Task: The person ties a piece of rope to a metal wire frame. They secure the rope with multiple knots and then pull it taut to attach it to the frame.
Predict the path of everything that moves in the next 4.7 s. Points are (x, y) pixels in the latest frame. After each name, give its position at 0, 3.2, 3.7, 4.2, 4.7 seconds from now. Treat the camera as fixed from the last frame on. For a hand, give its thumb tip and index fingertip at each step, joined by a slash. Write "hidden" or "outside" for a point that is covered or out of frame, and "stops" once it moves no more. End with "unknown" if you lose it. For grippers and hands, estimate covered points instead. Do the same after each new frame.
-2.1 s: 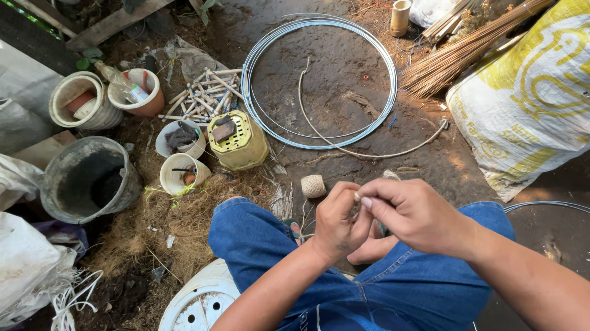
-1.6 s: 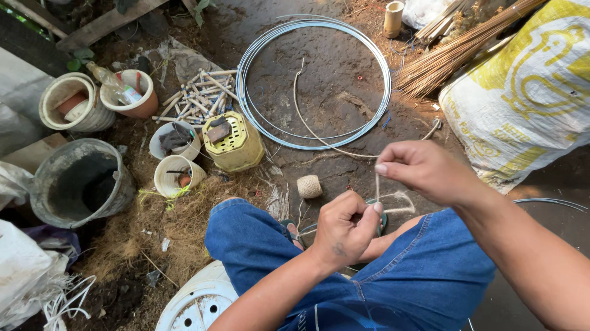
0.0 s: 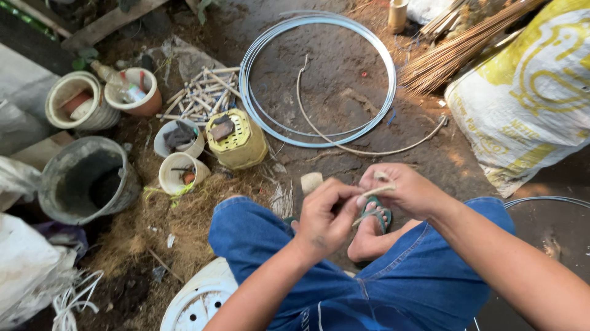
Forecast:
curved metal wire frame: (371, 193) hidden (160, 202) (159, 217) (183, 211)
length of jute rope: (364, 200) hidden (129, 56) (131, 78) (158, 70)
right hand: (363, 184)/(362, 189) (313, 216)/(313, 202) (277, 189)/(284, 161) (291, 184)/(289, 184) (328, 171)/(329, 167)

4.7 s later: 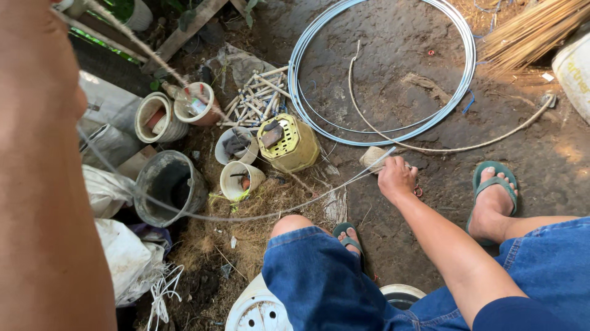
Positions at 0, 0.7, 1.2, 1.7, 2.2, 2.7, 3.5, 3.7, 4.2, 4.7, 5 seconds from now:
curved metal wire frame: (226, 219) (215, 204) (304, 123) (285, 167) (285, 142) (312, 136) (305, 123) (306, 120) (314, 123) (310, 126) (310, 120)
length of jute rope: (194, 90) (217, 74) (339, 42) (410, 140) (421, 107) (456, 149) (435, 134) (428, 126) (435, 135) (406, 169) (418, 137)
left hand: (58, 25)/(62, 35) (138, 20)/(140, 31) (321, 60)/(313, 59) (404, 122)/(400, 121) (403, 105)/(404, 98) (425, 156)/(432, 147) (414, 138)/(414, 134) (409, 137)/(418, 124) (418, 130)/(414, 129) (403, 132)/(411, 119) (409, 123)/(402, 127)
right hand: (384, 170)/(386, 165) (427, 165)/(431, 158) (410, 107)/(405, 92) (404, 141)/(394, 129) (427, 131)/(424, 114) (457, 137)/(453, 132) (453, 123)/(446, 118) (425, 109)/(417, 116) (453, 130)/(450, 126) (411, 139)/(406, 145) (426, 149)/(420, 145)

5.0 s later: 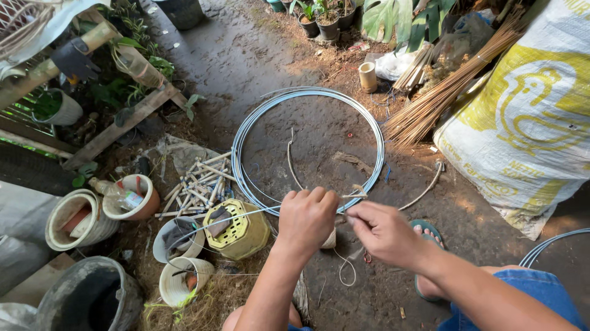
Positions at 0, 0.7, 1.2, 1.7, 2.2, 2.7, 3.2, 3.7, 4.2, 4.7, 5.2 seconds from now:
curved metal wire frame: (254, 211) (250, 226) (263, 222) (248, 223) (255, 227) (259, 227) (249, 229) (256, 232) (258, 230) stops
length of jute rope: (343, 211) (337, 239) (363, 209) (344, 223) (354, 223) (360, 217) (337, 242) (348, 230) (354, 217) (342, 235) (350, 232)
left hand: (333, 201)/(329, 206) (330, 218)/(329, 212) (346, 229)/(345, 228) (331, 218)/(332, 215) (341, 229)/(341, 224) (345, 238)/(346, 234) (328, 223)/(328, 217) (338, 238)/(343, 229) (338, 238)/(342, 231) (328, 231)/(331, 224) (334, 238)/(341, 228)
right hand: (351, 220)/(347, 217) (340, 217)/(336, 222) (366, 198)/(362, 200) (357, 233)/(356, 233) (347, 219)/(345, 226) (363, 204)/(360, 205) (345, 238)/(344, 239) (343, 227)/(341, 233) (358, 206)/(357, 206) (344, 254)/(342, 258) (337, 234)/(335, 241)

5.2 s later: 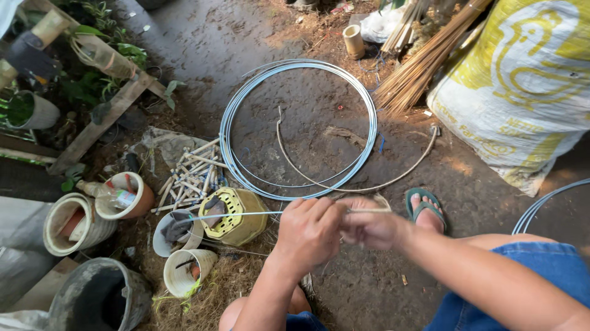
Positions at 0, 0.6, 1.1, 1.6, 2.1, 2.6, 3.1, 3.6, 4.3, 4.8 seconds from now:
curved metal wire frame: (254, 212) (258, 212) (241, 208) (241, 218) (248, 216) (237, 213) (257, 205) (249, 207) (255, 210) (251, 213)
length of jute rope: (350, 211) (353, 204) (347, 207) (339, 199) (356, 190) (332, 209) (357, 207) (357, 208) (359, 205) (348, 214)
left hand: (334, 219)/(340, 208) (340, 226)/(348, 215) (333, 194)/(321, 200) (329, 205)/(328, 200) (333, 213)/(338, 205) (320, 200)/(322, 198) (347, 227)/(348, 222) (340, 217)/(338, 216) (344, 221)/(345, 215) (336, 212)/(335, 207)
right hand: (337, 213)/(336, 221) (347, 189)/(344, 193) (359, 217)/(358, 218) (338, 190)/(336, 196) (366, 177)/(364, 176) (337, 227)/(336, 231) (355, 193)/(352, 198) (372, 204)/(364, 200) (366, 200)/(364, 200) (358, 229)/(357, 231)

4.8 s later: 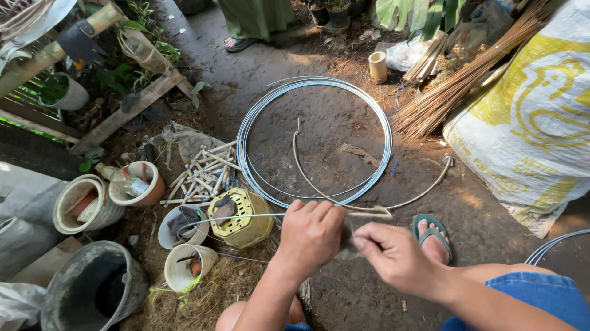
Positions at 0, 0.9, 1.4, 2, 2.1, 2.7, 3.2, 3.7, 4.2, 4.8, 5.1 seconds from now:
curved metal wire frame: (258, 215) (264, 213) (252, 217) (269, 211) (261, 214) (243, 216) (243, 225) (243, 233) stops
length of jute rope: (351, 227) (365, 219) (341, 232) (361, 250) (350, 243) (351, 214) (348, 219) (352, 211) (339, 215) (341, 215) (346, 218)
left hand: (340, 223)/(340, 218) (345, 235)/(350, 227) (327, 220)/(331, 214) (349, 250)/(352, 244) (344, 238)/(343, 236) (324, 216)/(326, 212) (318, 225)/(328, 219) (322, 221)/(330, 208) (332, 218)/(334, 208) (337, 208)/(328, 211) (335, 210)/(325, 217)
right hand: (359, 243)/(358, 246) (375, 218)/(371, 218) (351, 249)/(348, 252) (343, 230)/(340, 237) (343, 228)/(339, 235) (368, 219)/(371, 214) (379, 222)/(371, 220) (374, 206)/(373, 199) (343, 218)/(332, 217) (345, 221)/(336, 215) (358, 229)/(353, 223)

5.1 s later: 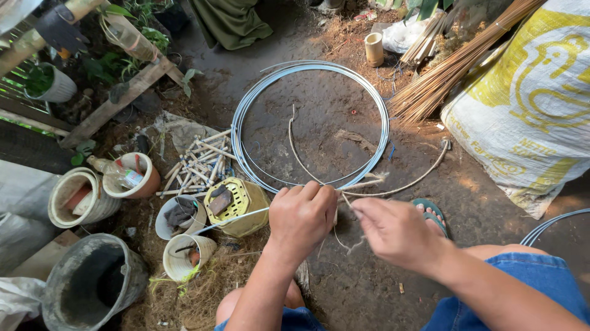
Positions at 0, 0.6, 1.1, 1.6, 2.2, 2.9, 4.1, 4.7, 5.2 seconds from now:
curved metal wire frame: (244, 215) (271, 209) (263, 209) (259, 210) (254, 210) (256, 213) (247, 205) (258, 209) (262, 210)
length of jute rope: (348, 202) (381, 206) (361, 210) (367, 203) (348, 212) (360, 198) (353, 223) (355, 213) (368, 203)
left hand: (337, 194)/(327, 201) (369, 227)/(357, 227) (354, 224)/(350, 217) (349, 214)/(341, 218) (345, 208)/(335, 212) (353, 208)/(335, 220) (338, 204)/(338, 198) (344, 226)/(350, 215) (349, 217)/(350, 214)
right hand: (361, 214)/(355, 207) (386, 185)/(384, 184) (355, 195)/(353, 202) (387, 198)/(381, 195) (343, 224)/(340, 229) (374, 191)/(371, 188) (369, 249)/(364, 246) (351, 205)/(348, 210) (380, 206)/(377, 204)

